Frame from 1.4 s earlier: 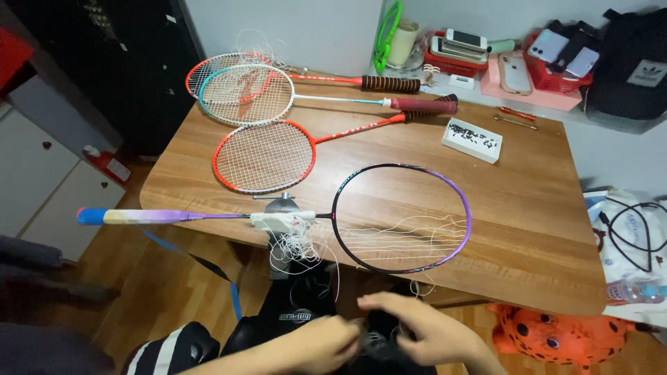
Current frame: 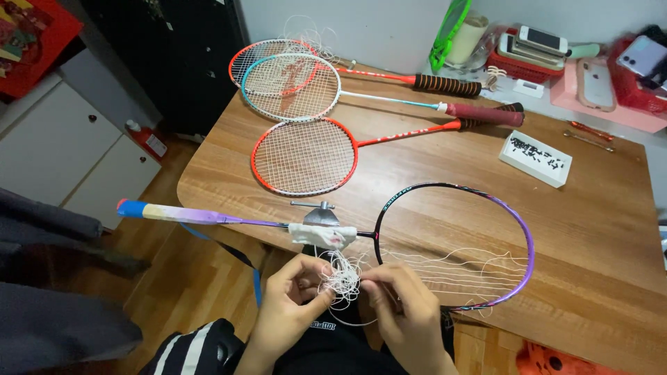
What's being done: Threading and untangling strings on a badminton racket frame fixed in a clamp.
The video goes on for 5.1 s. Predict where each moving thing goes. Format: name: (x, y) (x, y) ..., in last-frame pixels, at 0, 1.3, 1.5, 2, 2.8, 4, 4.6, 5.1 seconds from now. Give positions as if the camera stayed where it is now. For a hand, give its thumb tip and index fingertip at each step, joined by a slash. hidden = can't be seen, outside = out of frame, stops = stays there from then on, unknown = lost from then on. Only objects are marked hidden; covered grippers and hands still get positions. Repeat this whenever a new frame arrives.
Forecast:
tangled white racket string: (342, 279) (328, 290) (329, 292) (327, 292) (360, 282) (367, 305) stops
left hand: (333, 295)/(329, 275) (320, 297)/(311, 276) (320, 298)/(313, 276) (322, 295)/(313, 277) (387, 351)/(367, 328) (377, 318)/(375, 284) stops
right hand: (361, 286)/(362, 276) (345, 303)/(343, 290) (352, 295)/(350, 288) (349, 296)/(344, 299) (378, 284)/(380, 277) (390, 294)/(389, 288) stops

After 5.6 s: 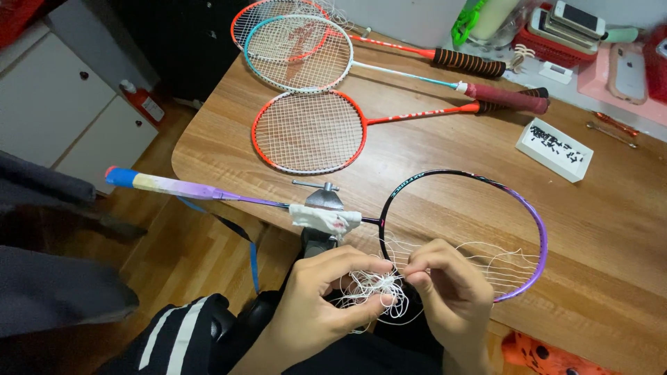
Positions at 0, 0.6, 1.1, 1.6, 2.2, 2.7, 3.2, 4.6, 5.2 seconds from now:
tangled white racket string: (377, 290) (382, 289) (358, 277) (175, 218) (184, 241) (173, 259) (173, 257) (210, 246) (199, 245)
left hand: (390, 304)/(390, 269) (391, 302)/(392, 269) (369, 283)/(370, 251) (192, 214)/(162, 183) (195, 246)/(179, 208) (178, 257)/(177, 223) (169, 264)/(170, 228) (194, 251)/(189, 229) (82, 243)/(52, 244)
right hand: (405, 276)/(405, 273) (405, 278)/(405, 274) (336, 351)/(355, 312) (372, 349)/(374, 348) (333, 262)/(327, 250) (429, 188)/(417, 177) (393, 220)/(399, 214) (436, 229)/(441, 228) (433, 241)/(455, 228)

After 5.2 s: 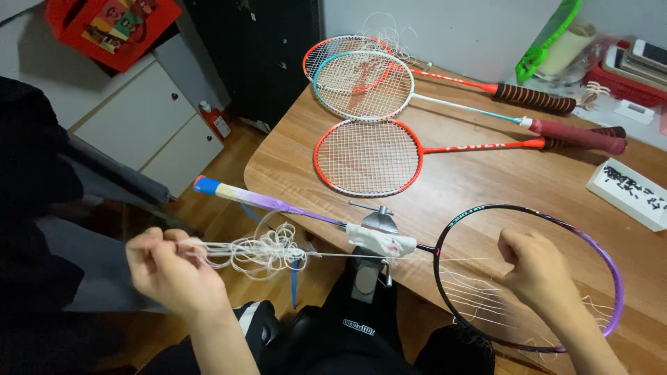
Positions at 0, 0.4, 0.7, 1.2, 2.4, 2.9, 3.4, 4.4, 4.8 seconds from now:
tangled white racket string: (266, 251) (277, 236) (289, 245) (303, 252) (281, 257) (268, 249) (392, 260) (353, 241) (356, 243)
left hand: (177, 238)/(160, 236) (233, 226)/(233, 216) (251, 232)/(255, 225) (312, 255)/(306, 238) (236, 221)/(221, 210) (220, 242)/(223, 222) (63, 312)/(61, 310) (340, 234)/(359, 222) (352, 255)/(352, 245)
right hand: (487, 275)/(513, 264) (505, 264)/(494, 251) (331, 256)/(327, 235) (320, 250)/(322, 246) (338, 289)/(346, 298) (337, 261)/(336, 261) (421, 224)/(413, 221) (348, 258)/(356, 232) (363, 255)/(365, 248)

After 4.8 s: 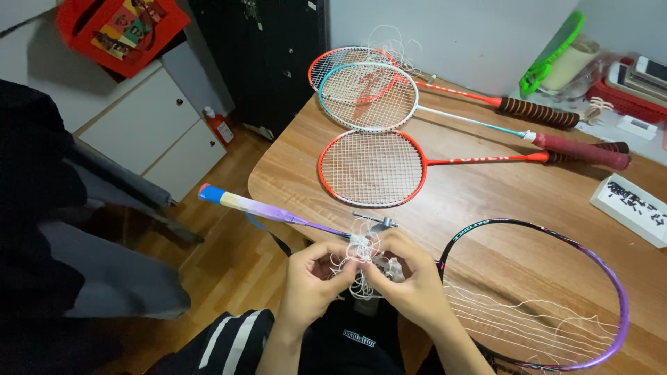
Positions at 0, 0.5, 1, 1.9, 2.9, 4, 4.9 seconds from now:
tangled white racket string: (361, 255) (357, 257) (352, 268) (352, 272) (362, 264) (289, 286) (402, 283)
left hand: (357, 267)/(356, 257) (359, 267)/(357, 257) (360, 278)/(357, 271) (366, 280)/(361, 261) (361, 268)/(359, 250) (230, 235)/(214, 215) (381, 279)/(387, 262)
right hand: (368, 268)/(369, 261) (363, 267)/(362, 252) (362, 269)/(360, 265) (370, 274)/(366, 265) (367, 270)/(367, 257) (350, 362)/(335, 329) (485, 273)/(483, 271)

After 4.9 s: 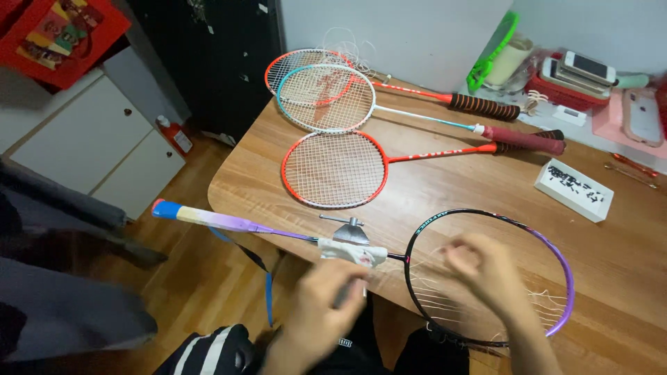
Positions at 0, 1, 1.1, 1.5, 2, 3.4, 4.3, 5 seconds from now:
tangled white racket string: (367, 279) (327, 282) (323, 290) (333, 292) (344, 307) (324, 311) (391, 305) (370, 282)
left hand: (345, 277)/(349, 260) (330, 302)/(323, 267) (324, 314)/(324, 276) (325, 311)/(328, 277) (344, 295)/(343, 290) (300, 250)/(298, 234) (206, 300)/(209, 251) (352, 300)/(354, 288)
right hand: (444, 260)/(442, 259) (354, 297)/(350, 288) (354, 295)/(349, 286) (331, 314)/(338, 282) (358, 306)/(354, 303) (375, 355)/(386, 355) (433, 317)/(430, 318) (363, 305)/(365, 284)

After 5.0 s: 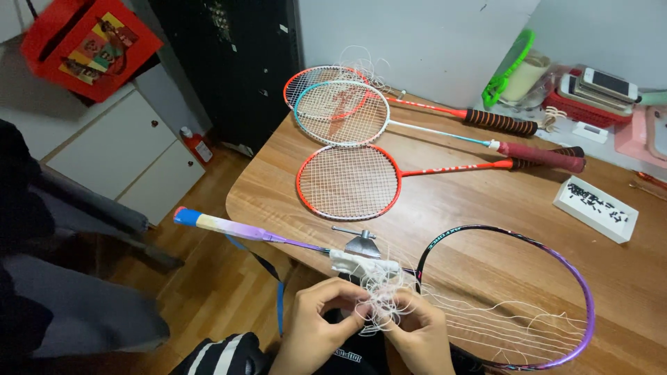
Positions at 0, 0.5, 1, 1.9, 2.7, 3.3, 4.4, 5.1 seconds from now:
tangled white racket string: (384, 297) (385, 291) (382, 297) (361, 298) (354, 288) (231, 293) (353, 281) (341, 301)
left hand: (365, 314)/(367, 302) (369, 311)/(368, 292) (367, 313)/(368, 293) (338, 309)/(342, 297) (334, 291)/(333, 270) (142, 282)/(124, 268) (380, 297)/(384, 288) (259, 277)/(269, 267)
right hand: (376, 320)/(378, 299) (381, 316)/(385, 295) (375, 318)/(375, 301) (387, 327)/(377, 323) (374, 313)/(373, 314) (430, 308)/(423, 282) outside (637, 290)/(636, 289)

